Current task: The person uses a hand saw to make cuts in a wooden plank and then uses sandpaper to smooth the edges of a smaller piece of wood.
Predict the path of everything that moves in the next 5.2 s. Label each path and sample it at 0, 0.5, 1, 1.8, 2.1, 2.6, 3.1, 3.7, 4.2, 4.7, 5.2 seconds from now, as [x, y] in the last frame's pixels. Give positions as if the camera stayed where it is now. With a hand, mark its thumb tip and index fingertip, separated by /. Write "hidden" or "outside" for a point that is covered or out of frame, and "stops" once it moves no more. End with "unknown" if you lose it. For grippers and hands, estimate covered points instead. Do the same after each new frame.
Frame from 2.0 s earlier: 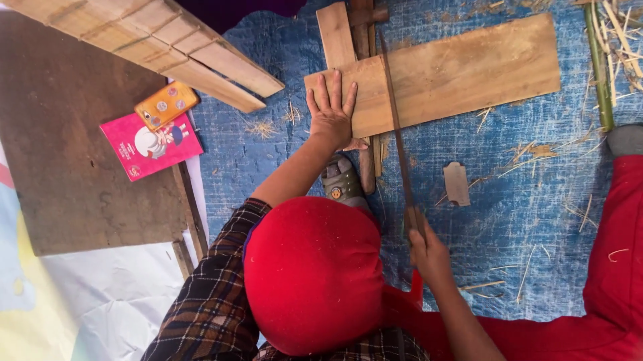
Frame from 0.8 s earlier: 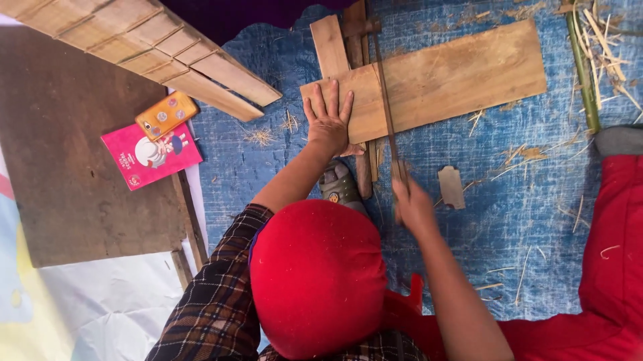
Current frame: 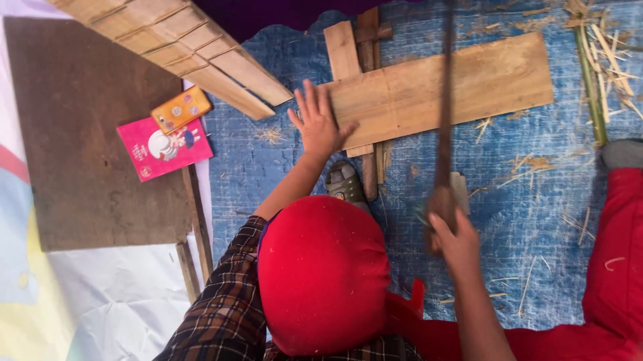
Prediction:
hand saw: [444, 135] [497, 213] [518, 223] [522, 212] [437, 181] [500, 185] [525, 189] [531, 201] stops
wide wooden plank with drawn circles: [437, 92] [432, 93] [456, 120] [441, 117] [446, 125] [448, 138] [448, 138] [446, 149] [461, 162] [437, 220] [437, 220]
tan wooden slat: [344, 56] [344, 56] [344, 56] [344, 56] [344, 56] [344, 56] [323, 83] [310, 102] [370, 38] [237, 126] [196, 151]
small piece of sandpaper: [459, 191] [459, 191] [459, 191] [459, 191] [459, 191] [459, 191] [459, 191] [459, 191] [454, 179] [450, 169] [474, 196]
left hand: [355, 126]/[322, 85] [323, 108]/[326, 95] [327, 112]/[327, 107] [332, 136]/[322, 123] [341, 133]/[339, 131] [337, 121]/[338, 95] [335, 105]/[343, 99] [329, 119]/[327, 104] [360, 47]/[351, 38] [237, 155]/[232, 140] [183, 169]/[204, 129]
right hand: [426, 217]/[451, 209] [471, 272]/[469, 271] [486, 274]/[484, 269] [485, 266]/[487, 261] [444, 258]/[452, 235] [471, 256]/[489, 238] [469, 260]/[501, 246] [413, 181]/[410, 179] [454, 189]/[444, 179] [432, 190]/[444, 173] [466, 214]/[470, 215]

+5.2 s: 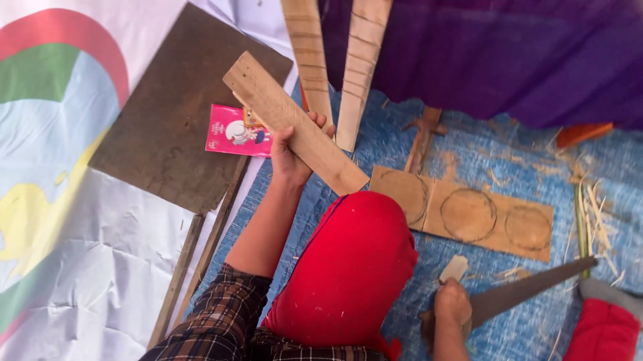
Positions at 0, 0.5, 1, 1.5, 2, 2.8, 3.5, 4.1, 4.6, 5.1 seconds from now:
tan wooden slat: [295, 125] [331, 95] [362, 203] [371, 237] [391, 236] [375, 258] [411, 233] [447, 215] [524, 273] [516, 261]
pale wooden slat: hidden [316, 27] [369, 118] [396, 150] [410, 154] [398, 172] [375, 150] [438, 169] [504, 189] [493, 184]
small piece of sandpaper: [454, 270] [458, 276] [410, 230] [349, 253] [332, 295] [447, 188] [396, 221] [418, 216] [408, 190] [475, 328]
left hand: [289, 129]/[310, 114] [313, 74]/[369, 74] [366, 140]/[391, 161] [376, 175]/[399, 201] [396, 173]/[409, 206] [374, 178]/[382, 206] [392, 180]/[400, 179] [402, 187]/[405, 192] [404, 173]/[406, 168] [459, 317]/[470, 299]
right hand: [444, 285]/[446, 288] [431, 285]/[438, 279] [426, 247]/[425, 230] [378, 271]/[358, 265] [359, 313]/[335, 299] [431, 214]/[424, 194] [376, 262]/[373, 235] [410, 263]/[428, 247] [553, 306]/[493, 250] [535, 268]/[477, 245]

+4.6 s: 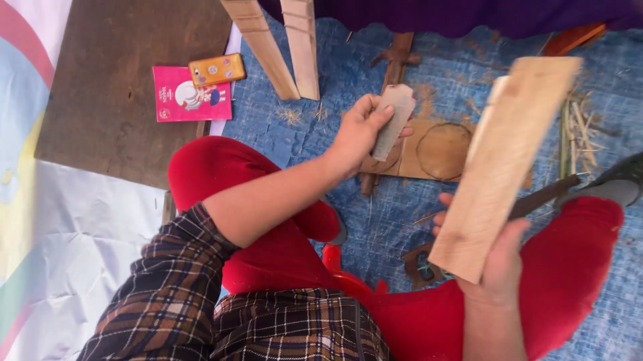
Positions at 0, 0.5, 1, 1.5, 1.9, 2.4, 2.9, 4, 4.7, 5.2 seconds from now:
tan wooden slat: [505, 168] [488, 161] [445, 168] [440, 170] [436, 177] [445, 179] [490, 166] [433, 195] [460, 190] [453, 193]
pale wooden slat: [487, 115] [477, 117] hidden hidden hidden hidden hidden [498, 158] [551, 159] [542, 152]
small piece of sandpaper: [393, 120] [451, 228] [483, 96] [455, 169] [459, 110] [470, 81] [465, 230] [460, 201] [477, 213] [453, 142]
left hand: [389, 110]/[391, 107] [440, 239]/[451, 224] [472, 94]/[463, 95] [438, 177]/[440, 169] [445, 114]/[438, 115] [458, 92]/[456, 84] [443, 236]/[459, 227] [440, 207]/[444, 201] [459, 210]/[465, 209] [445, 146]/[452, 142]
right hand: [529, 222]/[475, 182] [514, 197]/[459, 181] [477, 194]/[433, 184] [470, 190]/[429, 183] [471, 197]/[423, 191] [483, 200]/[434, 194] [514, 206]/[473, 193] [438, 221]/[458, 199] [488, 222]/[492, 194] [478, 242]/[488, 199]

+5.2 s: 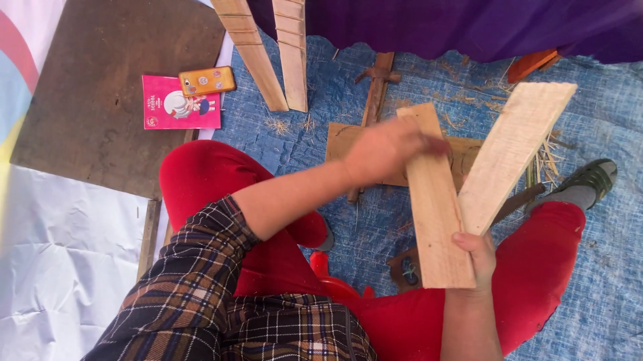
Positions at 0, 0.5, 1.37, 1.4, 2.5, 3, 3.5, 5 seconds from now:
tan wooden slat: [435, 197] [456, 196] [453, 192] [452, 192] [422, 178] [424, 181] [424, 181] [439, 180]
pale wooden slat: [512, 157] [538, 175] [526, 176] [524, 175] [480, 170] [478, 175] [478, 173] [496, 175]
small piece of sandpaper: [434, 146] [453, 183] [452, 198] [451, 198] [432, 175] [433, 176] [432, 162] [444, 188]
left hand: [428, 149]/[433, 147] [437, 183]/[443, 179] [441, 206]/[443, 199] [440, 203]/[442, 196] [419, 181]/[423, 176] [400, 153]/[401, 148] [405, 149]/[406, 143] [431, 195]/[437, 191]
right hand: [460, 241]/[467, 202] [485, 233]/[476, 198] [478, 236]/[468, 202] [476, 237]/[468, 204] [439, 252]/[421, 209] [432, 258]/[420, 192] [441, 258]/[424, 194] [485, 225]/[438, 198]

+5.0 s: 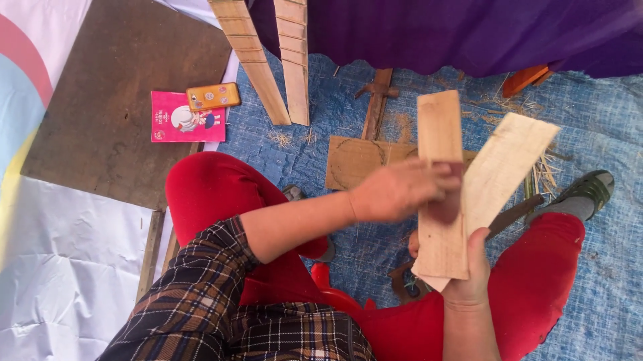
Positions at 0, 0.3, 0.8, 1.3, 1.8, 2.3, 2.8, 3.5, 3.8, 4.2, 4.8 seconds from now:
tan wooden slat: [441, 186] [423, 189] [409, 199] [411, 190] [466, 191] [425, 175] [429, 95] outside outside outside outside
pale wooden slat: [497, 180] [477, 178] [447, 178] [464, 177] [522, 196] [487, 181] [497, 193] [483, 206] [471, 203] [464, 209] [393, 214]
small piece of sandpaper: [446, 193] [417, 131] [414, 133] [418, 136] [432, 187] [392, 209] [389, 149] hidden hidden hidden [383, 147]
left hand: [433, 200]/[440, 195] [403, 144]/[409, 132] [403, 138]/[410, 126] [412, 140]/[412, 133] [418, 195]/[422, 182] [399, 191]/[414, 191] [410, 125]/[416, 120] outside outside outside [365, 142]/[381, 128]
right hand: [487, 230]/[440, 203] [462, 232]/[420, 205] [421, 238]/[409, 222] [427, 241]/[415, 216] [491, 235]/[462, 206] [435, 227]/[430, 216] [449, 215]/[443, 201] [454, 222]/[459, 208] [444, 218]/[438, 207] [440, 221]/[432, 210] [424, 229]/[368, 236]

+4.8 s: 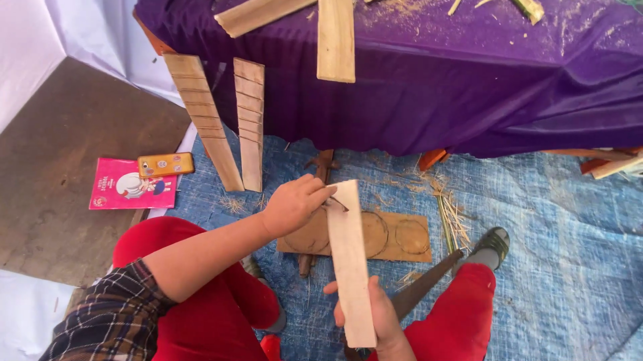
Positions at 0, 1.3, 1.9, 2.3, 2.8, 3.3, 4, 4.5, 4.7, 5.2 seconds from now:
pale wooden slat: [351, 263] [357, 255] [365, 252] [369, 251] [369, 251] [375, 247] [372, 251] [372, 251] [370, 250] [382, 247]
small piece of sandpaper: [337, 203] [354, 221] [339, 207] [358, 192] [368, 216] [378, 220] [355, 172] [355, 174] [380, 224] [395, 254]
left hand: [321, 199]/[333, 187] [331, 231]/[346, 209] [335, 209]/[339, 200] [338, 225]/[355, 200] [348, 242]/[366, 221] [351, 247]/[373, 227] [335, 199]/[353, 176] [336, 200]/[354, 178] [352, 250]/[375, 233] [363, 282]/[387, 263]
right hand: [379, 275]/[330, 287] [385, 262]/[340, 273] [395, 267]/[356, 253] [404, 267]/[361, 248] [406, 264]/[360, 249] [415, 264]/[366, 249] [419, 273]/[364, 255] [417, 271]/[365, 256] [412, 266]/[362, 259] [431, 267]/[371, 267]

